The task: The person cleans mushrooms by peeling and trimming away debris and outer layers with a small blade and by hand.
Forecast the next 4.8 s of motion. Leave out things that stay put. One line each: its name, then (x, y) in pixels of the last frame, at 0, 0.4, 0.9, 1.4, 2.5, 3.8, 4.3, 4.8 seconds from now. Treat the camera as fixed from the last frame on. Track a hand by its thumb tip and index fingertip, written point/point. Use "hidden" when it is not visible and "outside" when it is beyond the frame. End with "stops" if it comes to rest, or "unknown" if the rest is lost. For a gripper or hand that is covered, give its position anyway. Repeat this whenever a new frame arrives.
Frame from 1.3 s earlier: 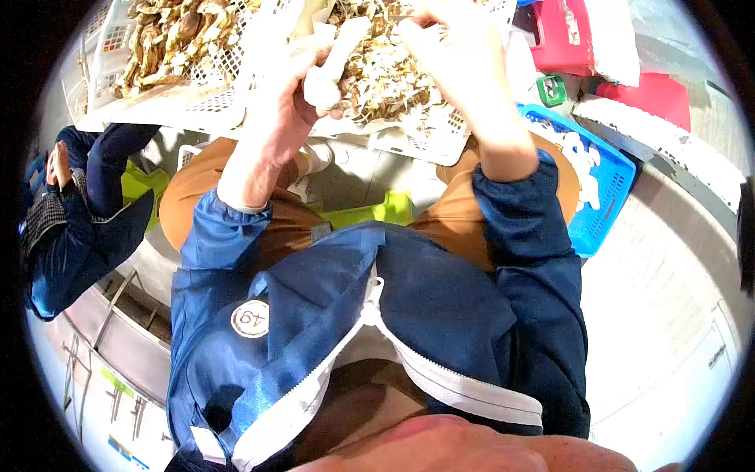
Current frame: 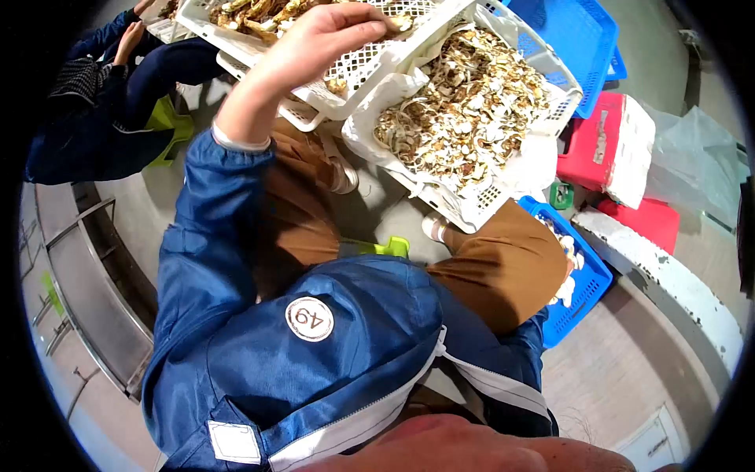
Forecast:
brown-capped mushroom with curved stem: (336, 85) (379, 67) (449, 47) (481, 100) (471, 115) (478, 104) (470, 102) (464, 105)
small metal blade: hidden (586, 251) (542, 145) (509, 100) (504, 111) (504, 110) (504, 115) (492, 120)
left hand: (381, 29)/(396, 29) (339, 95)/(346, 82) (457, 83)/(456, 38) (484, 131)/(502, 72) (482, 139)/(494, 78) (474, 117)/(493, 86) (484, 132)/(480, 81) (473, 111)/(480, 85)
right hand: (561, 253)/(558, 255) (594, 251)/(589, 253) (554, 149)/(549, 147) (514, 113)/(513, 111) (500, 121)/(498, 115) (517, 127)/(523, 128) (511, 121)/(507, 119) (499, 127)/(495, 123)

